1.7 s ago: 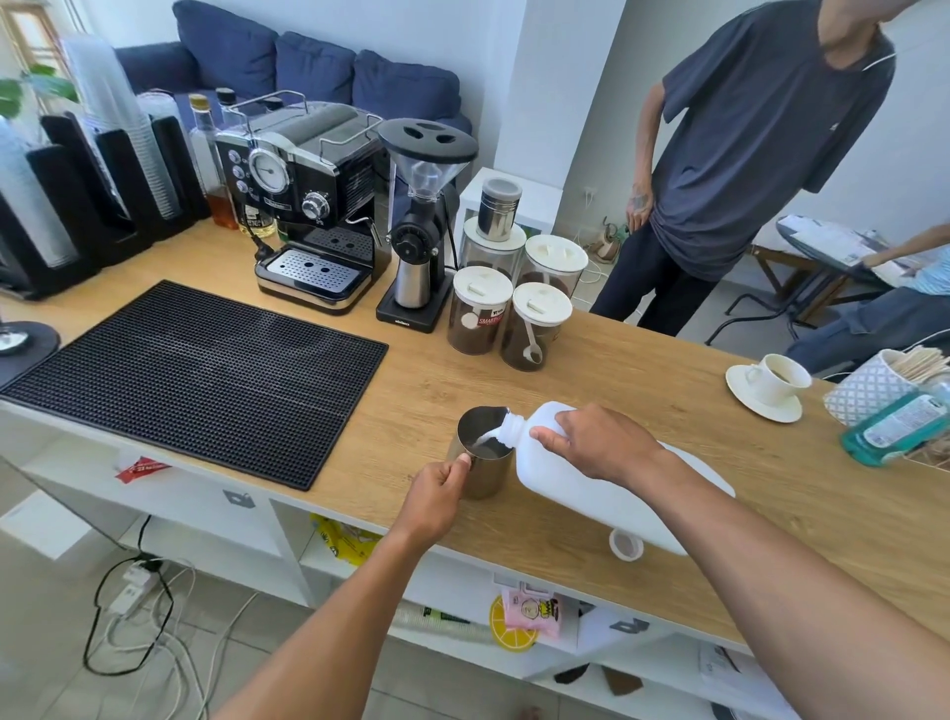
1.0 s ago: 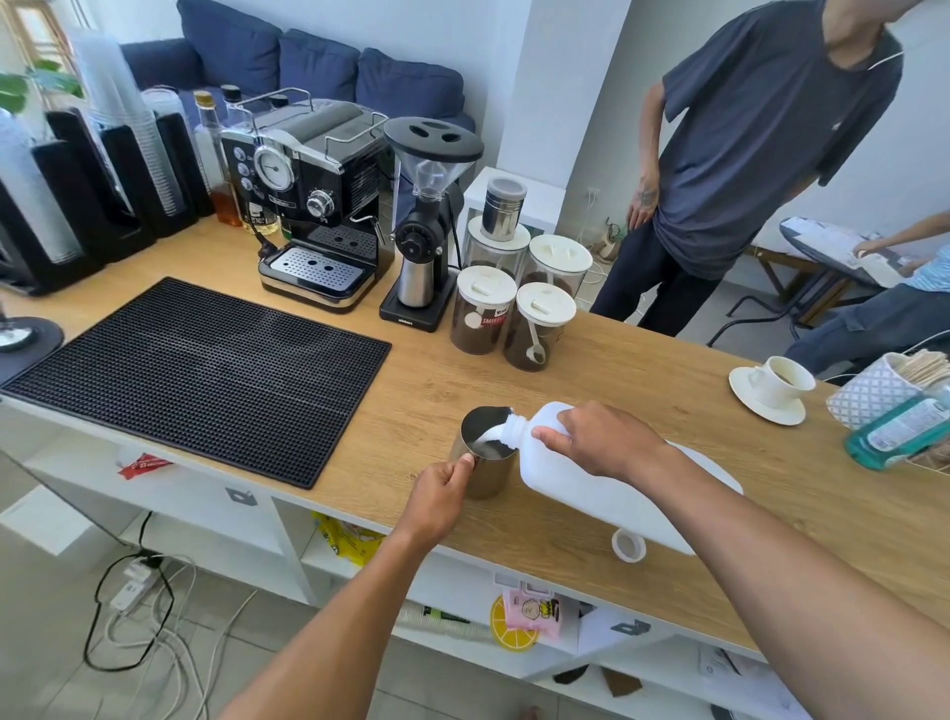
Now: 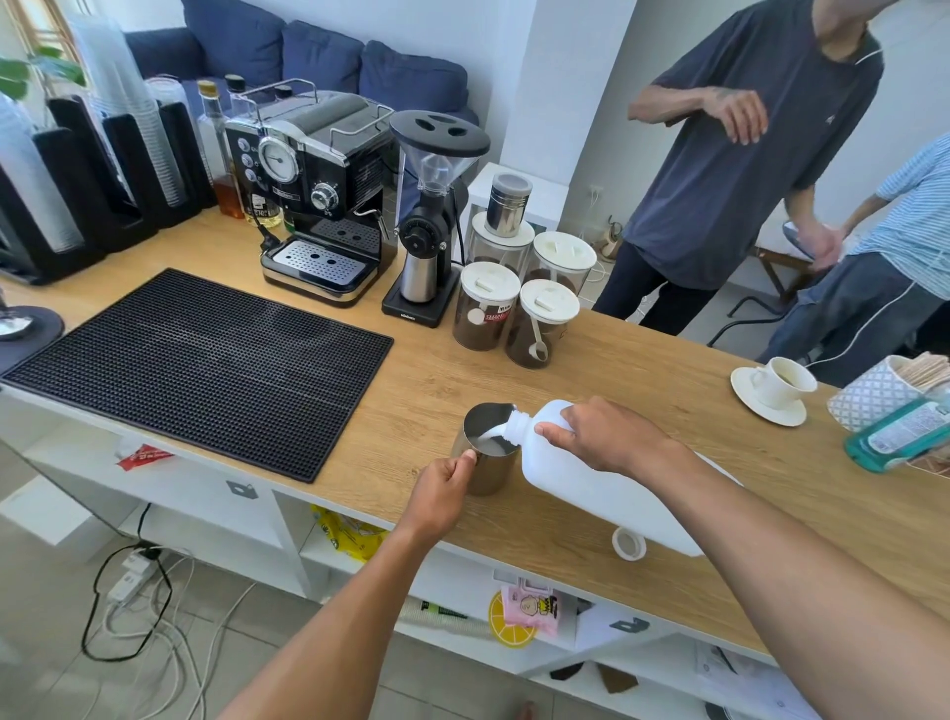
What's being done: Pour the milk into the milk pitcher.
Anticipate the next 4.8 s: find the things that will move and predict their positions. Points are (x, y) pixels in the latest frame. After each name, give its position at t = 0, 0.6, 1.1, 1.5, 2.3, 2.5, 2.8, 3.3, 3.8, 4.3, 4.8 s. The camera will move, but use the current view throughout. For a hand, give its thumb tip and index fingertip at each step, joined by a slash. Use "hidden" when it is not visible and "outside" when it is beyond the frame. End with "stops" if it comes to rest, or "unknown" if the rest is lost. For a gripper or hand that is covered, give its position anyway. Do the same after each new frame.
white plastic milk bottle: (617, 484) (618, 483) (616, 482) (616, 482) (616, 482) (614, 483) (611, 484) (600, 489) (594, 490) (591, 494) (590, 500)
left hand: (472, 449)/(456, 491) (472, 450)/(457, 492) (471, 450)/(455, 491) (472, 451)/(454, 492) (471, 450)/(456, 491) (471, 450)/(456, 491) (467, 453)/(452, 494) (457, 456)/(440, 498) (450, 459)/(433, 502) (446, 463)/(429, 507) (443, 468)/(426, 510)
right hand: (542, 421)/(583, 443) (541, 421)/(581, 442) (539, 420)/(579, 443) (538, 419)/(581, 442) (538, 421)/(584, 442) (538, 421)/(584, 442) (533, 423)/(581, 443) (523, 426)/(571, 445) (515, 427)/(563, 446) (508, 432)/(559, 449) (505, 437)/(555, 454)

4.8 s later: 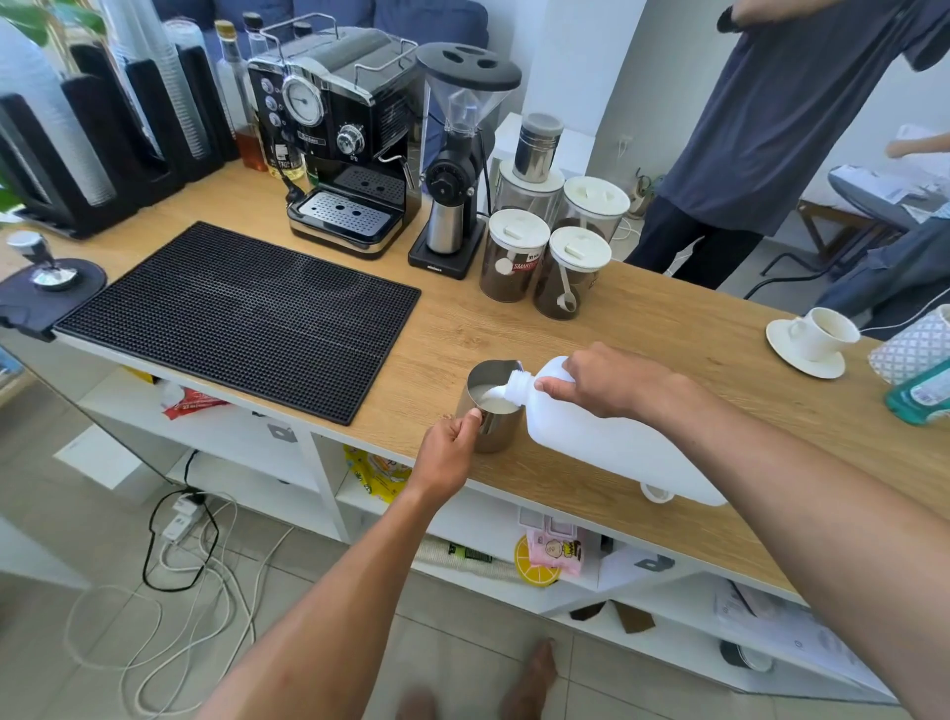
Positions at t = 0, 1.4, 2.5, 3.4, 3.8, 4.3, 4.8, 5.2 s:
white plastic milk bottle: (625, 438) (622, 436) (623, 435) (624, 436) (618, 427) (610, 392) (591, 394) (595, 406)
right hand: (539, 377)/(589, 394) (537, 376)/(589, 393) (538, 377)/(589, 393) (538, 376)/(588, 394) (546, 355)/(590, 383) (609, 301)/(639, 350) (649, 330)/(631, 383) (671, 358)/(637, 403)

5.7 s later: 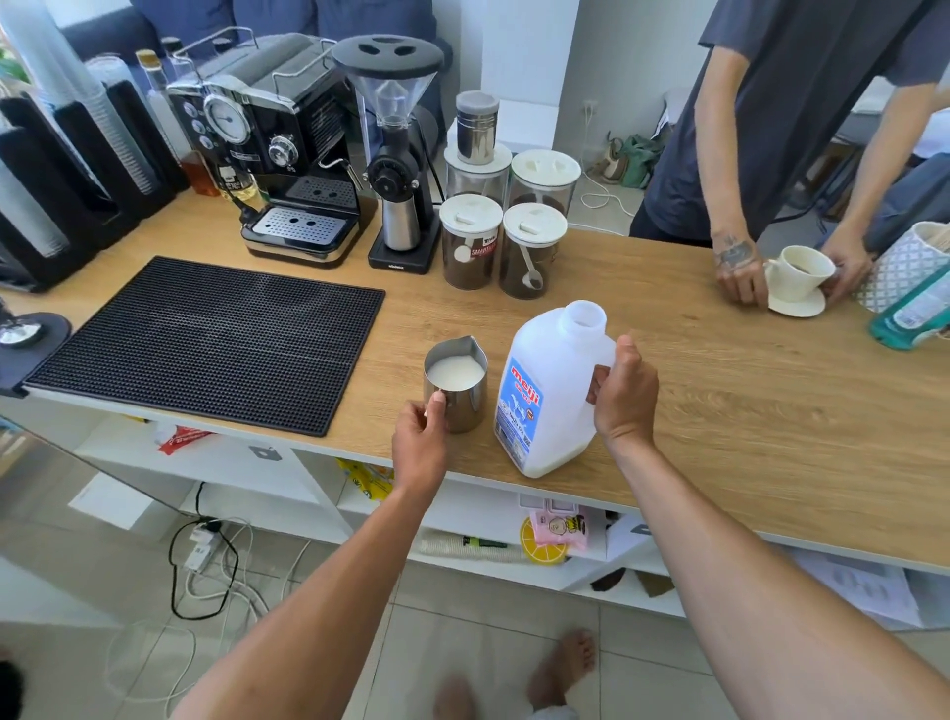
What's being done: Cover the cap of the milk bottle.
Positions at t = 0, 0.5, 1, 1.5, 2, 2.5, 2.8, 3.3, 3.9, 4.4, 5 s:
white plastic milk bottle: (552, 392) (560, 385) (565, 384) (567, 381) (566, 381) (571, 380) (569, 387) (570, 388) (572, 386) stops
white milk bottle cap: (628, 454) (629, 453) (629, 451) (649, 398) (631, 320) (602, 308) (591, 313) stops
left hand: (434, 393)/(440, 416) (585, 408)/(516, 328) (587, 414)/(515, 327) (588, 408)/(518, 323) (589, 407)/(518, 325) (593, 409)/(523, 323) (593, 412)/(522, 327) (596, 414)/(522, 331) (594, 411)/(521, 327) stops
right hand: (626, 335)/(592, 383) (655, 370)/(628, 376) (614, 457)/(644, 428) (632, 401)/(659, 380) (616, 331)/(635, 288) (597, 325)/(597, 271) (608, 336)/(564, 289) (569, 312)/(608, 296) (570, 328)/(586, 295) (558, 325)/(581, 293) (576, 320)/(584, 280)

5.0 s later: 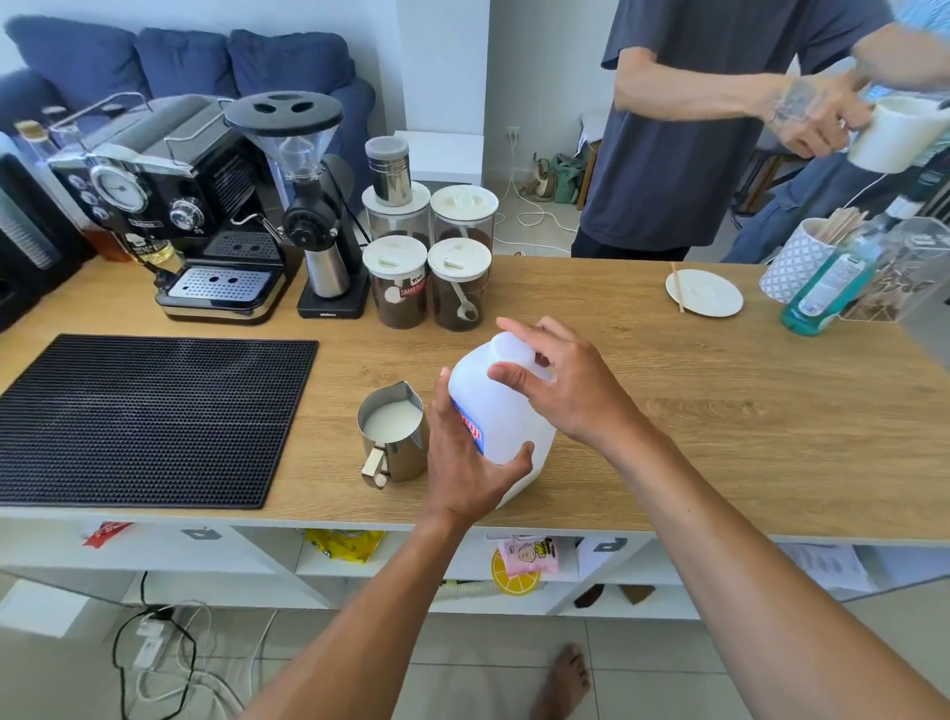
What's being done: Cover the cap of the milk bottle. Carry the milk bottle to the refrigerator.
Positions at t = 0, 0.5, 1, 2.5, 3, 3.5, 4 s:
white plastic milk bottle: (502, 416) (521, 422) (704, 527) hidden hidden hidden hidden
white milk bottle cap: (511, 350) (531, 357) (756, 421) hidden hidden hidden hidden
left hand: (533, 444)/(448, 366) (546, 470)/(482, 396) (730, 568)/(667, 480) unknown
right hand: (489, 363)/(497, 319) (553, 414)/(550, 408) (764, 513)/(755, 526) unknown

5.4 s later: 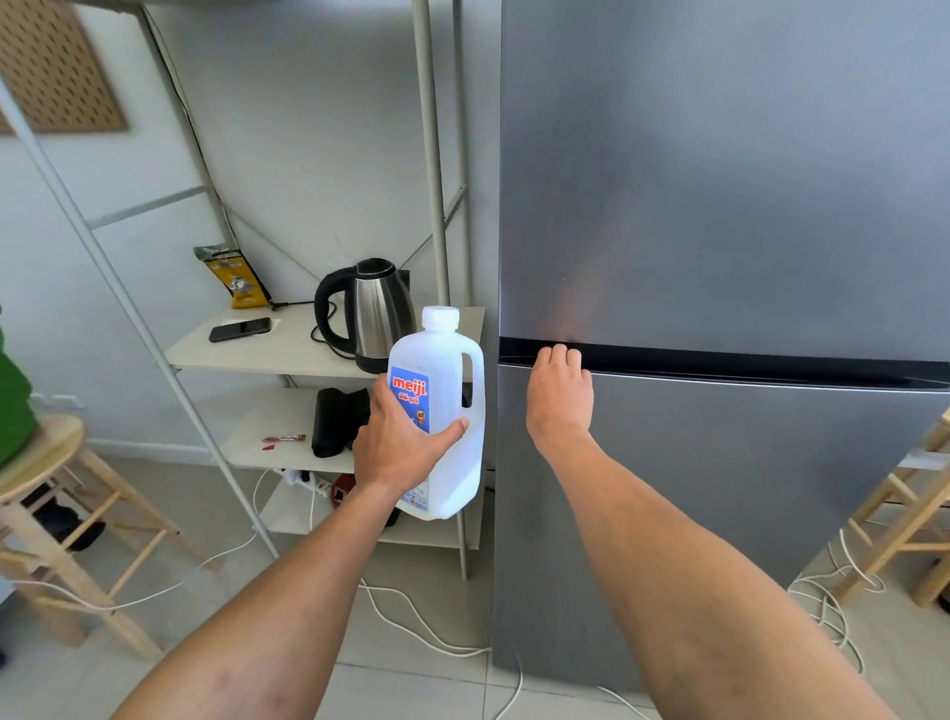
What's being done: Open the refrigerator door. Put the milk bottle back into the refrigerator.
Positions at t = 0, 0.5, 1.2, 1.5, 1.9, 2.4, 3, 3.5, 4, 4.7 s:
white plastic milk bottle: (436, 417) (414, 419) (416, 491) (440, 554) (505, 667) outside outside outside outside outside
white milk bottle cap: (439, 318) (421, 319) (439, 362) (468, 411) (559, 495) (782, 589) outside outside outside outside
gray lower refrigerator door: (690, 505) (681, 516) (695, 635) (695, 707) outside outside outside outside outside outside
left hand: (463, 419)/(394, 384) (441, 421)/(372, 381) (452, 497)/(373, 431) (479, 565)/(391, 482) (556, 697)/(455, 565) outside/(608, 660) outside outside outside outside
right hand: (548, 406)/(548, 363) (549, 415)/(549, 374) (554, 481)/(574, 448) (601, 555)/(628, 521) outside/(759, 647) outside outside unknown

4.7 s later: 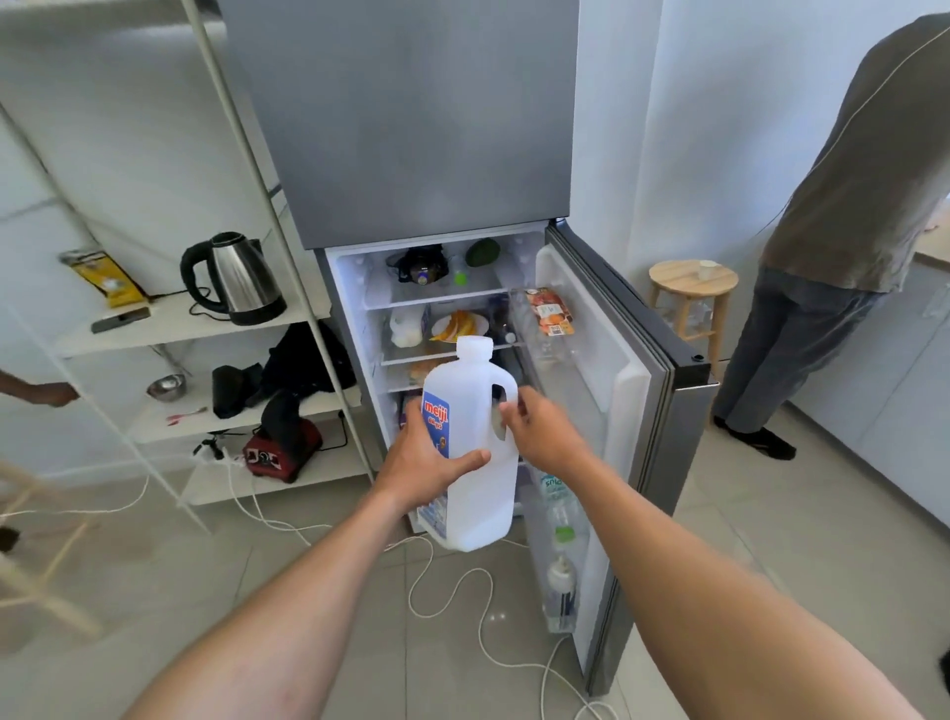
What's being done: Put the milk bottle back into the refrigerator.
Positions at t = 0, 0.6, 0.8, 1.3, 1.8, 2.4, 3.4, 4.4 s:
white plastic milk bottle: (471, 447) (453, 463) (454, 464) (466, 455) (489, 478) (527, 491) (562, 529) (560, 531)
white milk bottle cap: (475, 347) (443, 401) (446, 413) (455, 426) (483, 456) (527, 470) (571, 515) (577, 519)
left hand: (490, 454)/(436, 398) (461, 459)/(426, 421) (459, 459)/(433, 430) (470, 452)/(450, 442) (500, 481)/(472, 468) (540, 498)/(512, 477) (568, 552)/(549, 513) (554, 545)/(538, 509)
right hand: (504, 401)/(509, 416) (475, 437)/(482, 440) (471, 442)/(478, 441) (495, 444)/(500, 433) (522, 488)/(523, 459) (530, 489)/(530, 459) (535, 488)/(536, 460) (542, 495)/(538, 464)

